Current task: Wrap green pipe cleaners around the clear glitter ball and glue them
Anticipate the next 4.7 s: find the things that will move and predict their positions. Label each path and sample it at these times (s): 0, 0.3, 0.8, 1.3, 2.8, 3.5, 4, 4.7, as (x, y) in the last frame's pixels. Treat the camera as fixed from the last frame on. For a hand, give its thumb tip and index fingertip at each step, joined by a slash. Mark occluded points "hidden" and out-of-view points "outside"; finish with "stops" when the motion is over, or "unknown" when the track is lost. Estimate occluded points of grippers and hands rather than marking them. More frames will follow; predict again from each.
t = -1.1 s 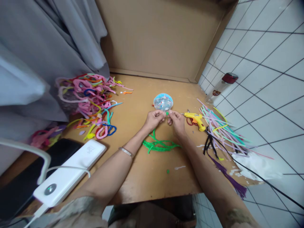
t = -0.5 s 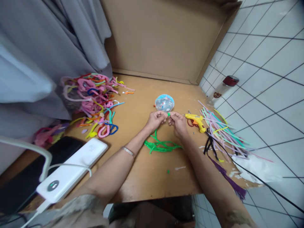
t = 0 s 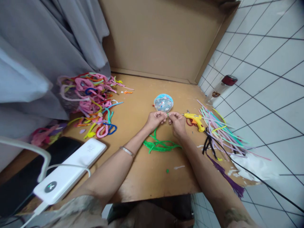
yellow hot glue gun: (196, 119) (196, 119) (196, 119) (198, 120) (187, 111) (186, 111) (188, 111) (185, 112)
right hand: (168, 113)/(169, 116) (168, 113)/(169, 116) (168, 112)/(169, 116) (183, 112)/(183, 111) (186, 117)/(191, 114) stops

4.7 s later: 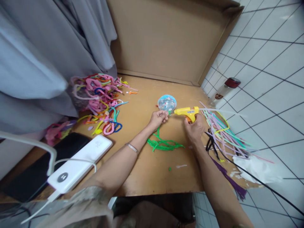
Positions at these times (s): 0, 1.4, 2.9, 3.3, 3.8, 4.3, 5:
yellow hot glue gun: (188, 113) (190, 112) (189, 113) (195, 115) (191, 117) (197, 120) (197, 120)
right hand: (187, 119)/(192, 116) (188, 118)/(193, 116) (187, 119)/(193, 116) (193, 118)/(200, 117) (188, 118)/(188, 117) (168, 115)/(169, 117) (171, 117)/(172, 120)

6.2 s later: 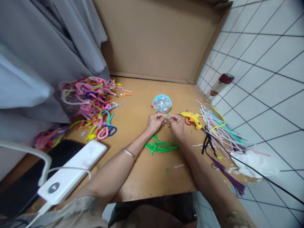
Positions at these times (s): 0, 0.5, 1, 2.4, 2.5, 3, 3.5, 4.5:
left hand: (167, 116)/(167, 118) (167, 117)/(168, 119) (169, 117)/(168, 122) (166, 115)/(165, 117) (166, 116)/(165, 117) (168, 114)/(167, 118) (169, 117)/(167, 118) (163, 113)/(158, 117)
right hand: (167, 117)/(168, 119) (171, 113)/(170, 119) (170, 117)/(172, 122) (172, 113)/(171, 116) (170, 114)/(170, 118) (171, 117)/(172, 118) (171, 116)/(172, 118) (182, 112)/(185, 116)

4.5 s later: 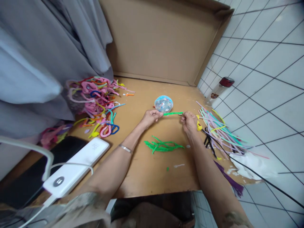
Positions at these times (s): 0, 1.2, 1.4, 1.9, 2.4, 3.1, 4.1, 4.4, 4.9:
green pipe cleaner: (171, 114) (155, 108) (155, 107) (157, 107) (157, 106) (159, 105) (157, 107) (156, 109) (154, 113)
left hand: (164, 114)/(159, 117) (168, 113)/(162, 116) (168, 114)/(163, 117) (167, 113)/(163, 117) (167, 112)/(163, 117) (169, 116)/(164, 119) (157, 103)/(155, 106) (154, 101)/(154, 105) (147, 100)/(144, 105)
right hand: (183, 112)/(186, 116) (169, 116)/(167, 118) (167, 118)/(167, 120) (167, 118)/(167, 120) (166, 117)/(167, 120) (167, 119)/(168, 122) (165, 123)/(165, 125) (164, 124)/(163, 127) (162, 127)/(162, 130)

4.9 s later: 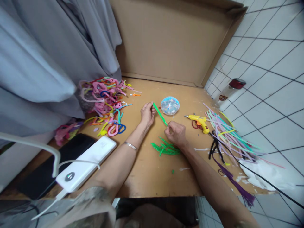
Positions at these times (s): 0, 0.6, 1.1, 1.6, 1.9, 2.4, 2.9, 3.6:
green pipe cleaner: (160, 114) (160, 114) (159, 111) (168, 102) (168, 102) (169, 105) (169, 105) (159, 115)
left hand: (154, 101)/(151, 106) (154, 99)/(151, 103) (155, 96)/(156, 105) (175, 115)/(169, 118) (174, 115)/(168, 119) (174, 115)/(169, 118) (174, 112)/(170, 114) (156, 100)/(154, 101)
right hand: (168, 128)/(168, 131) (167, 128)/(167, 131) (167, 124)/(167, 128) (173, 119)/(172, 123) (172, 120)/(170, 123) (173, 119)/(170, 123) (171, 121)/(170, 126) (163, 128)/(166, 134)

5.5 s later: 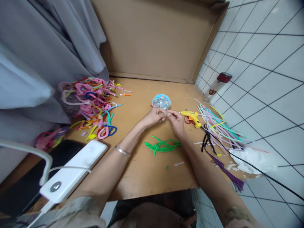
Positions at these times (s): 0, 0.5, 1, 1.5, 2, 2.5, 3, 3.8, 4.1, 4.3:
green pipe cleaner: (167, 113) (170, 115) (165, 128) (167, 128) (164, 126) (164, 127) (163, 122) stops
yellow hot glue gun: (191, 117) (191, 117) (191, 117) (191, 117) (190, 114) (190, 114) (184, 105) (182, 107) stops
left hand: (168, 115)/(165, 117) (172, 116)/(168, 117) (171, 116)/(170, 116) (174, 114)/(171, 117) (171, 115)/(168, 118) (170, 115)/(167, 118) (166, 112)/(164, 115) stops
right hand: (168, 113)/(166, 112) (171, 113)/(170, 114) (176, 111)/(173, 108) (173, 113)/(174, 115) (188, 113)/(195, 113) (188, 117)/(196, 117) (183, 110)/(187, 110) (182, 112)/(185, 110) stops

